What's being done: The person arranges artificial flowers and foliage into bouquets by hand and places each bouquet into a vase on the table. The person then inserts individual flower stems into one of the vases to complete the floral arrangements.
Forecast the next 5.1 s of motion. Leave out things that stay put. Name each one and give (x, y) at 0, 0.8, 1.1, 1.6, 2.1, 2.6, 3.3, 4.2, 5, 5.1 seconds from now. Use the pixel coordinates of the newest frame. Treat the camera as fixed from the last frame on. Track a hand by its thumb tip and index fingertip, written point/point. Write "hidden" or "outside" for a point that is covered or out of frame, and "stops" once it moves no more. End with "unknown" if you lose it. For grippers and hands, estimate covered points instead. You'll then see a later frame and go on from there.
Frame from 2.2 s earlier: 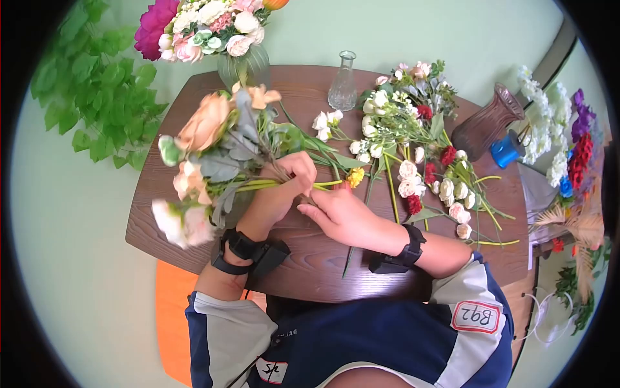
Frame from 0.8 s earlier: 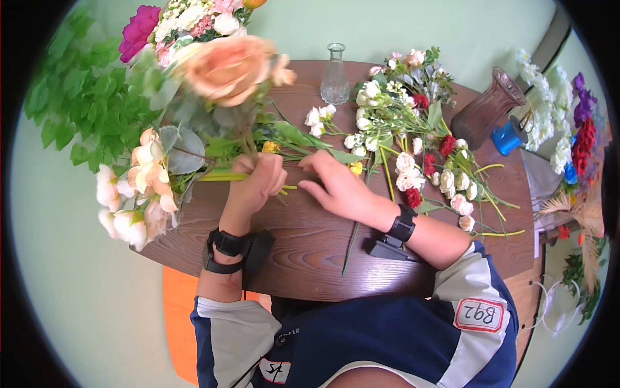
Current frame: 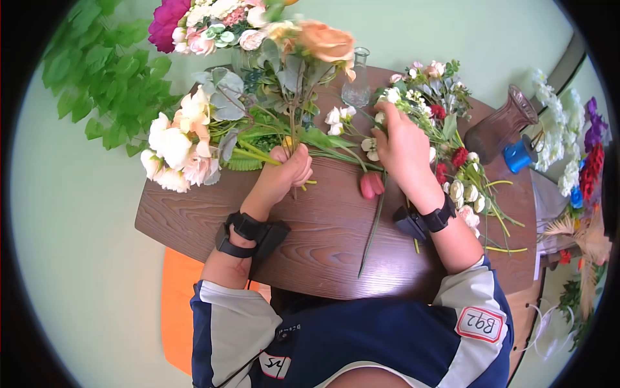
peach rose and pale pink peony bouquet: (247, 112) (218, 123) (217, 129) (288, 130) (238, 120) (242, 118) (238, 109) (229, 120) (236, 118) (236, 119)
red tulip: (371, 182) (409, 95) (377, 192) (407, 147) (327, 111) (266, 90) (313, 89) (336, 100) (346, 104) (346, 103)
white ranunculus bunch: (407, 112) (407, 112) (407, 112) (407, 112) (407, 112) (396, 121) (465, 61) (401, 160) stops
pink flower sprig with grey-green leaves: (436, 85) (436, 85) (436, 85) (436, 85) (436, 85) (436, 85) (436, 85) (437, 87) (455, 46) (454, 45)
small yellow flower stem: (405, 160) (405, 160) (405, 160) (405, 160) (405, 160) (405, 160) (396, 65) (363, 113) stops
left hand: (308, 148)/(288, 175) (294, 144)/(277, 166) (292, 148)/(293, 166) (332, 205)/(330, 188) (313, 160)/(302, 172) (321, 166)/(304, 176) (316, 157)/(299, 167) (314, 151)/(298, 164) stops
right hand: (381, 129)/(384, 118) (440, 117)/(441, 113) (423, 174)/(430, 166) (416, 152)/(415, 138) (395, 165)/(445, 103) (417, 141)/(427, 120) (481, 85)/(490, 78) (458, 110)/(472, 110) (483, 100)/(486, 85) (481, 95)/(484, 82)

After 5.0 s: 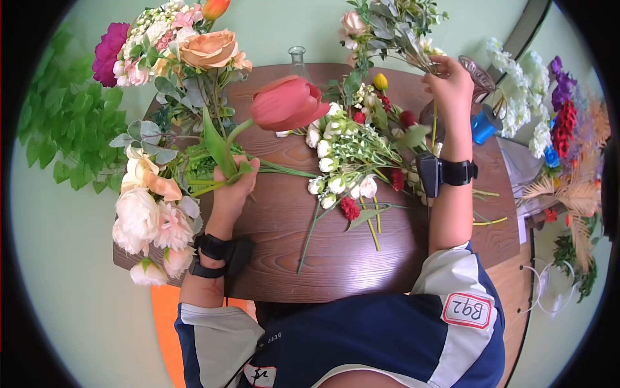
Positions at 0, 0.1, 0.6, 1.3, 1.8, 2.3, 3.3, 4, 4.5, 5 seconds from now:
peach rose and pale pink peony bouquet: (176, 144) (177, 144) (172, 149) (162, 144) (166, 150) (167, 151) (236, 173) (220, 168) (206, 167) (208, 166)
red tulip: (276, 109) (276, 108) (235, 112) (205, 117) (207, 107) (229, 104) (372, 220) (340, 117) (296, 86) (361, 128)
yellow tulip: (381, 82) (381, 82) (381, 82) (381, 82) (367, 84) (437, 51) (289, 192) (351, 168) (312, 120) (343, 165)
pink flower sprig with grey-green leaves: (392, 27) (390, 25) (347, 63) stops
left hand: (257, 162)/(244, 178) (257, 162)/(245, 178) (250, 160)/(245, 178) (249, 158)/(246, 176) (248, 156)/(246, 175) (248, 156)/(244, 177) (296, 138)/(298, 117) (273, 184)/(269, 156) (270, 180)/(260, 156) (275, 182)/(258, 155)
right hand: (429, 76)/(431, 61) (426, 72)/(428, 58) (407, 92)/(404, 91) (390, 117)/(392, 115) (399, 100)/(398, 97) (422, 54)/(413, 52) (297, 180)/(274, 181) (279, 223)/(253, 193) (265, 198)/(257, 173) (267, 199)/(246, 190)

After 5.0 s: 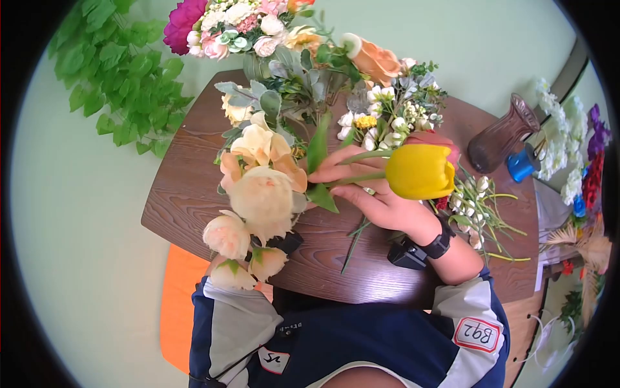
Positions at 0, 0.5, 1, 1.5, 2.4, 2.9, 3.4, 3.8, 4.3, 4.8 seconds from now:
peach rose and pale pink peony bouquet: (271, 150) (277, 151) (281, 156) (245, 155) (201, 167) (266, 163) (320, 192) (324, 192) (299, 165) (306, 155)
red tulip: (421, 145) (452, 140) (430, 137) (357, 69) (262, 113) (391, 214) (419, 301) (425, 302) (417, 201) (363, 185)
yellow tulip: (414, 173) (417, 147) (423, 165) (314, 77) (198, 112) (330, 192) (381, 296) (387, 296) (395, 139) (350, 112)
green fern bunch with yellow flower: (271, 147) (271, 147) (271, 147) (271, 147) (310, 72) (422, 40) (443, 25) (310, 41) (298, 55) (260, 67)
left hand: (334, 180)/(322, 151) (337, 187)/(320, 151) (329, 178)/(318, 158) (305, 173)/(302, 162) (301, 173)/(283, 163) (304, 186)/(295, 172) (315, 182)/(305, 161) (327, 189)/(316, 161) (334, 198)/(324, 162) (325, 194)/(325, 153)
right hand: (336, 190)/(321, 177) (342, 174)/(335, 168) (342, 180)/(337, 171) (347, 151)/(348, 136) (349, 147)/(349, 144) (392, 130)/(395, 123) (389, 118)/(386, 108) (390, 158)/(385, 145) (346, 160)/(342, 142) (341, 176)/(340, 152)

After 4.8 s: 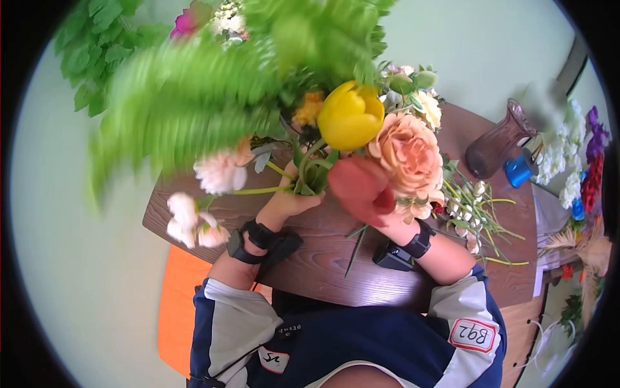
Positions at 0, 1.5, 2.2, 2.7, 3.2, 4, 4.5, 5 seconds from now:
peach rose and pale pink peony bouquet: (305, 160) (314, 172) (332, 138) (310, 155) (281, 150) (232, 128) (237, 127) (228, 132)
red tulip: (360, 189) (425, 185) (440, 161) (427, 140) (386, 168) (272, 93) (281, 89) (303, 88)
yellow tulip: (349, 118) (404, 136) (419, 102) (403, 94) (351, 99) (244, 66) (249, 63) (261, 66)
green fern bunch with yellow flower: (262, 73) (274, 73) (321, 54) (321, 54) (290, 54) (191, 81) (193, 77) (182, 86)
white ranunculus bunch: hidden hidden hidden hidden hidden (402, 174) (419, 125) (427, 69)
left hand: (324, 198)/(324, 158) (338, 201)/(329, 165) (341, 201)/(340, 175) (322, 181)/(320, 167) (332, 205)/(329, 172) (311, 169)/(295, 170) stops
right hand: (340, 180)/(339, 157) (308, 201)/(317, 175) (322, 192)/(320, 168) (327, 171)/(325, 162) (312, 198)/(312, 165) (432, 195)/(441, 163) (455, 155)/(454, 128) (446, 106)/(465, 91)

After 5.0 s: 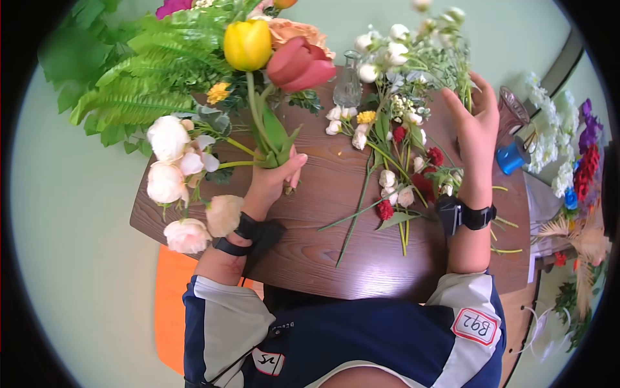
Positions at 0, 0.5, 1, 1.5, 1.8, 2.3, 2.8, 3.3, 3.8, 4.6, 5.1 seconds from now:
peach rose and pale pink peony bouquet: (213, 121) (215, 123) (220, 120) (292, 157) (297, 114) (230, 106) (239, 97) (245, 103) (244, 104) (291, 139) (281, 137)
red tulip: (293, 73) (304, 74) (314, 75) (425, 133) (426, 129) (517, 111) (429, 154) (442, 136) stops
yellow tulip: (248, 50) (253, 50) (263, 49) (388, 79) (400, 81) (503, 51) (433, 113) stops
green fern bunch with yellow flower: (165, 73) (161, 77) (167, 71) (268, 50) (281, 33) (163, 68) (173, 65) (178, 67) (182, 62) (250, 51) (244, 48)
white ranunculus bunch: (421, 53) (377, 73) (383, 94) (379, 119) (379, 119) (379, 119) (379, 119) (376, 120) (385, 93) (366, 117) (339, 144)
left hand: (303, 157)/(288, 162) (304, 157)/(289, 162) (303, 157)/(292, 157) (302, 175)/(313, 168) (303, 168)/(319, 162) (286, 137)/(293, 159) (279, 139)/(285, 166) (278, 143)/(287, 166) (268, 148)/(286, 167) (276, 159)/(290, 160) (278, 162)/(289, 160)
right hand: (441, 91)/(460, 77) (417, 90)/(402, 90) (425, 100)/(402, 99) (327, 185)/(329, 153) (334, 165)/(334, 162) (416, 138)/(418, 134) (433, 123)/(439, 125) (341, 171)/(374, 184) (356, 137)/(359, 146) (315, 194)/(320, 191) (321, 192)/(313, 182)

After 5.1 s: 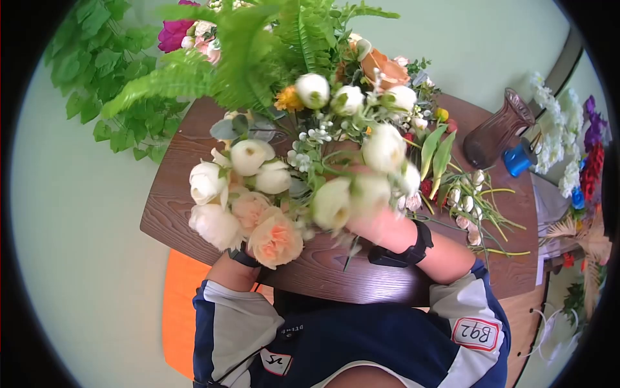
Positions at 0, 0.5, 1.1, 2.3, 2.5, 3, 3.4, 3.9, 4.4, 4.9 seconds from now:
peach rose and pale pink peony bouquet: (286, 145) (259, 136) (271, 145) (296, 155) (290, 144) (279, 146) (271, 143) (272, 159) (279, 167) (276, 161)
green fern bunch with yellow flower: (247, 58) (196, 73) (184, 94) (223, 118) (218, 108) (189, 115) (177, 107) (173, 129) (194, 154) (186, 142)
white ranunculus bunch: (339, 155) (293, 169) (350, 153) (374, 179) (379, 163) (374, 161) (367, 149) (366, 167) (372, 172) (365, 165)
left hand: (283, 170)/(295, 168) (279, 174)/(289, 170) (269, 159)/(277, 152) (296, 165)/(299, 154) (302, 167)/(305, 155) (315, 175)/(318, 161) (312, 179)/(314, 165) (310, 185)/(311, 169) (308, 188)/(310, 170) (306, 191)/(306, 171)
right hand: (326, 200)/(317, 189) (311, 194)/(334, 142) (316, 217)/(322, 156) unknown

